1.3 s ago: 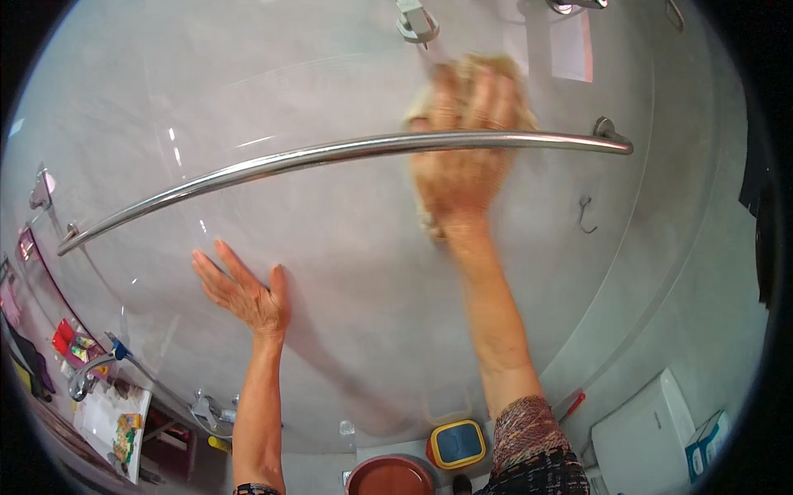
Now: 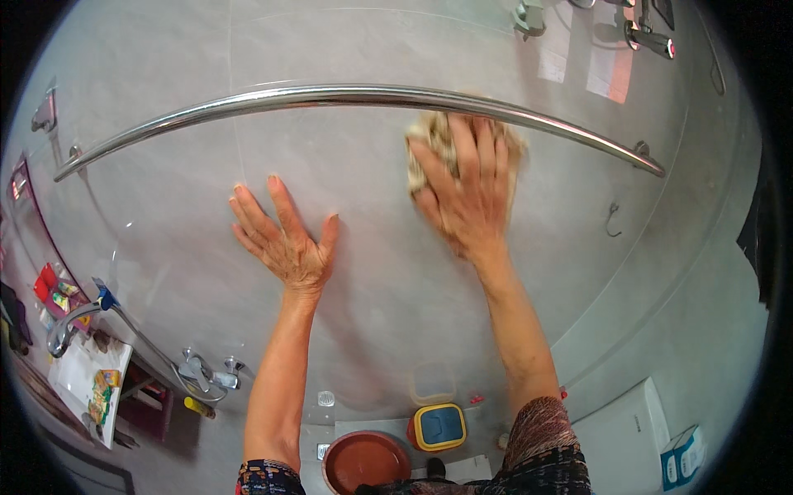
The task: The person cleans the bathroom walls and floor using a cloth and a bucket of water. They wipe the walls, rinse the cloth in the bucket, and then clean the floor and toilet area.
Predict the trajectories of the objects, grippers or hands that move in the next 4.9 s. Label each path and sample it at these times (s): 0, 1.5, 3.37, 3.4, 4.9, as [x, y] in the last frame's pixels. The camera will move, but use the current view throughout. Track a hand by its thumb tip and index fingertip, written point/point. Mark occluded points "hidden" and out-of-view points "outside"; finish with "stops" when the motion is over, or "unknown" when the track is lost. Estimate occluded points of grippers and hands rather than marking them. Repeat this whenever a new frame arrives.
beige cleaning cloth: [461, 155] [633, 203] [585, 272] [596, 264] [676, 241]
left hand: [337, 213]/[272, 180] [299, 212]/[247, 182] [549, 266]/[554, 238] stops
right hand: [425, 185]/[416, 142] [621, 198]/[635, 175] [570, 270]/[576, 263] [581, 263]/[586, 256] [656, 246]/[661, 231]

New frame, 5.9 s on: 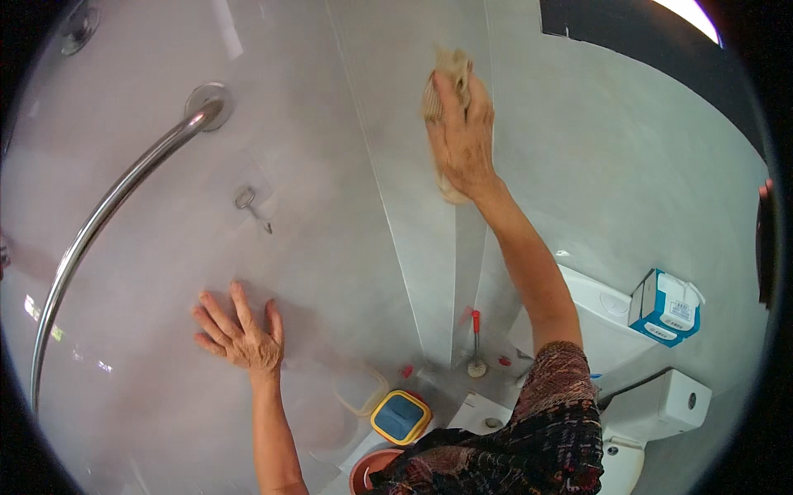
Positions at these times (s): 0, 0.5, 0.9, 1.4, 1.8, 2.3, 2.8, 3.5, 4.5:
beige cleaning cloth: [451, 105] [474, 229] [456, 298] [420, 151] [421, 291] [405, 321] [391, 295] [402, 312] [263, 365]
left hand: [264, 300]/[232, 284] [260, 304]/[226, 288] [258, 301]/[228, 284] [268, 300]/[238, 281] [266, 302]/[236, 284] [264, 302]/[232, 283] [262, 305]/[229, 287] [263, 305]/[227, 288] [241, 452]/[200, 445]
right hand: [435, 114]/[436, 74] [477, 217]/[490, 195] [468, 273]/[474, 270] [400, 171]/[385, 152] [427, 306]/[415, 291] [420, 305]/[417, 301] [393, 277]/[402, 270] [397, 309]/[414, 294] [267, 380]/[251, 359]

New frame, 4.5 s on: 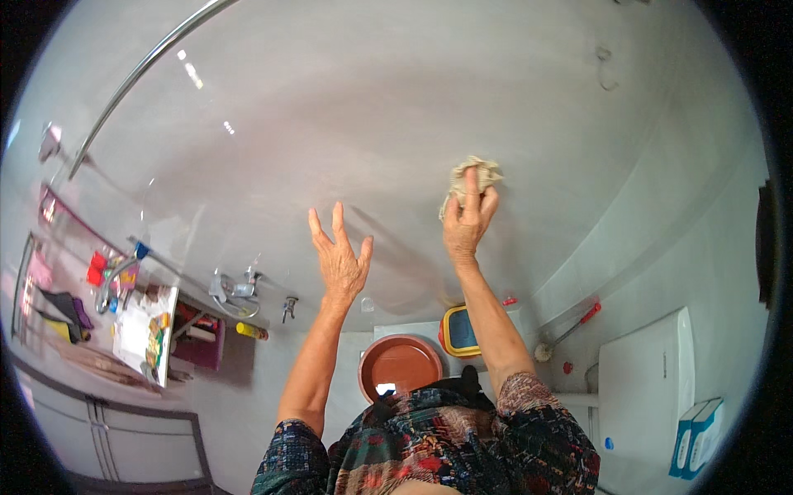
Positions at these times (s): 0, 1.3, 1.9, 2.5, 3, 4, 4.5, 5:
beige cleaning cloth: [472, 183] [286, 256] [252, 109] [238, 218] [305, 216] [306, 192] [347, 157] [347, 210]
left hand: [368, 240]/[338, 205] [334, 374]/[328, 362] [338, 380]/[332, 364] [363, 398]/[357, 388] [352, 396]/[347, 385] [369, 410]/[364, 400] [344, 402]/[340, 393] [323, 421]/[322, 412]
right hand: [458, 199]/[471, 169] [298, 257]/[287, 255] [262, 110]/[227, 99] [252, 226]/[233, 226] [315, 205]/[293, 204] [313, 187]/[283, 169] [341, 175]/[334, 149] [353, 220]/[336, 205]

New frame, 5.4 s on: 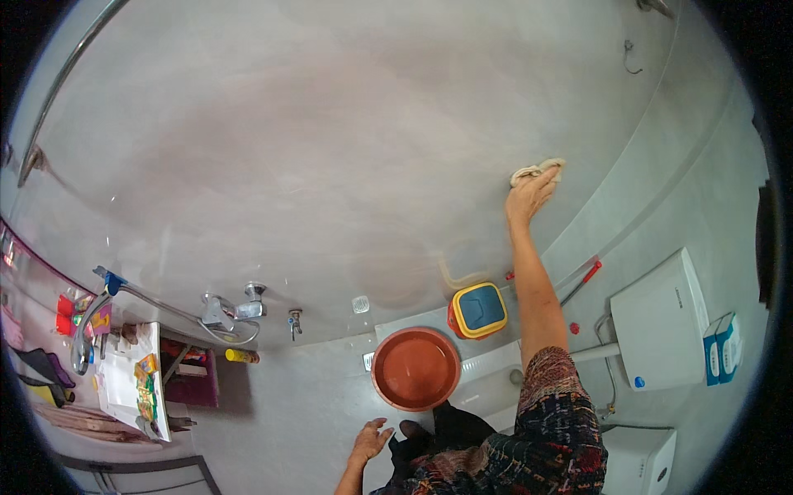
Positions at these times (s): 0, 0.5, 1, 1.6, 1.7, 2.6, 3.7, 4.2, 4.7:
beige cleaning cloth: [535, 172] [481, 177] [324, 243] [327, 241] [361, 241] [360, 252] [428, 234] [346, 260] [345, 262]
left hand: [393, 429]/[384, 420] [406, 437]/[402, 424] [339, 460]/[348, 453] [329, 435]/[338, 429] [331, 434]/[340, 428] [376, 406]/[381, 399] [390, 385]/[390, 377] [376, 394]/[375, 388] [377, 394]/[377, 391]
right hand: [527, 174]/[556, 164] [470, 176]/[500, 158] [319, 254]/[308, 242] [328, 250]/[319, 240] [353, 245]/[351, 236] [363, 261]/[354, 258] [429, 235]/[430, 231] [348, 264]/[343, 263] [346, 271]/[342, 268]

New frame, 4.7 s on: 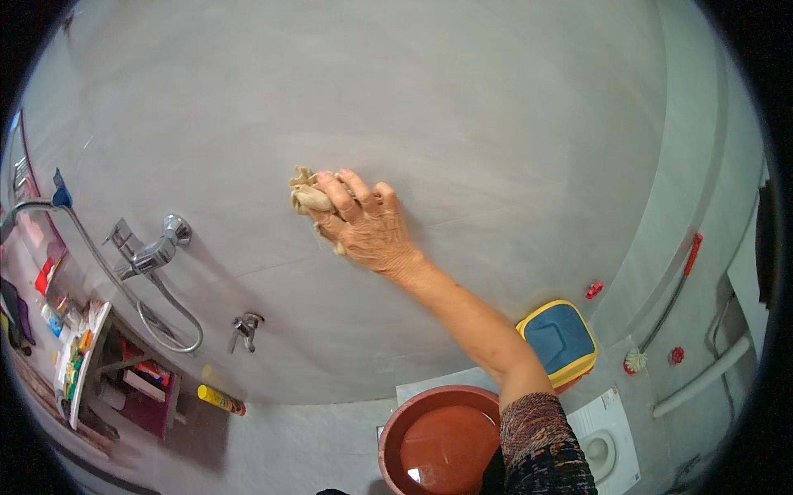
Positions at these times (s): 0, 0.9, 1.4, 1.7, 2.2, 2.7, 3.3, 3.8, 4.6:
beige cleaning cloth: [316, 200] [593, 193] [456, 126] [569, 75] [632, 200] [563, 76] [625, 235] [605, 245] [626, 227]
left hand: [374, 482]/[378, 477] [349, 420]/[345, 401] [452, 223]/[447, 174] [460, 215]/[451, 175] [458, 212]/[448, 172] [461, 212]/[451, 171] [457, 209]/[445, 167] [454, 208]/[442, 167] [461, 208]/[450, 167]
right hand: [318, 222]/[308, 209] [582, 201]/[601, 179] [453, 152]/[438, 138] [560, 83]/[574, 54] [635, 184]/[643, 183] [571, 79]/[584, 45] [624, 227]/[638, 228] [598, 243]/[614, 236] [623, 222]/[639, 217]

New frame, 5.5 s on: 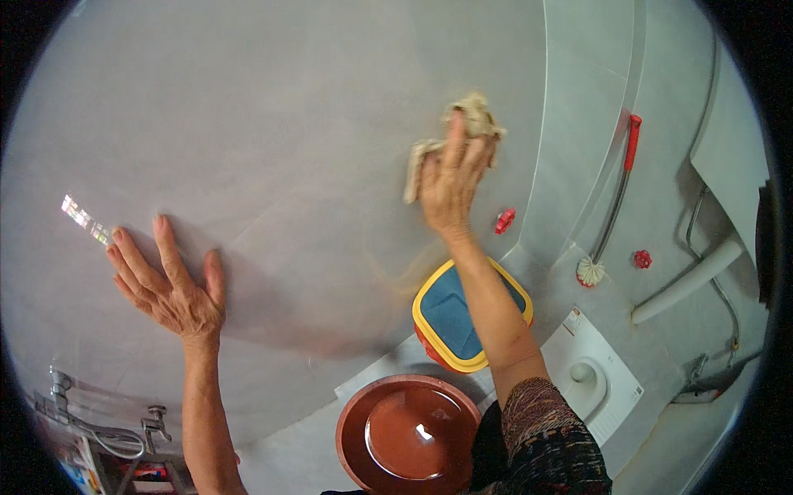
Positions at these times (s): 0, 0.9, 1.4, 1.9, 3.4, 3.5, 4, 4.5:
beige cleaning cloth: [458, 136] [286, 274] [396, 202] [484, 288] [486, 276] [506, 302] [452, 265] [470, 242]
blue swing lid of the trash bin: [458, 312] [458, 312] [458, 312] [458, 312] [458, 312] [458, 312] [479, 298] [468, 298]
left hand: [212, 249]/[160, 217] [229, 287]/[174, 242] [331, 361]/[304, 339] [455, 326]/[424, 326] [502, 335]/[461, 304] [505, 336]/[464, 304] [506, 338]/[464, 305] [494, 348]/[491, 301]
right hand: [425, 152]/[458, 113] [261, 312]/[251, 290] [388, 226]/[385, 194] [496, 291]/[485, 270] [492, 285]/[477, 269] [513, 303]/[494, 292] [464, 264]/[452, 243] [466, 252]/[459, 231]

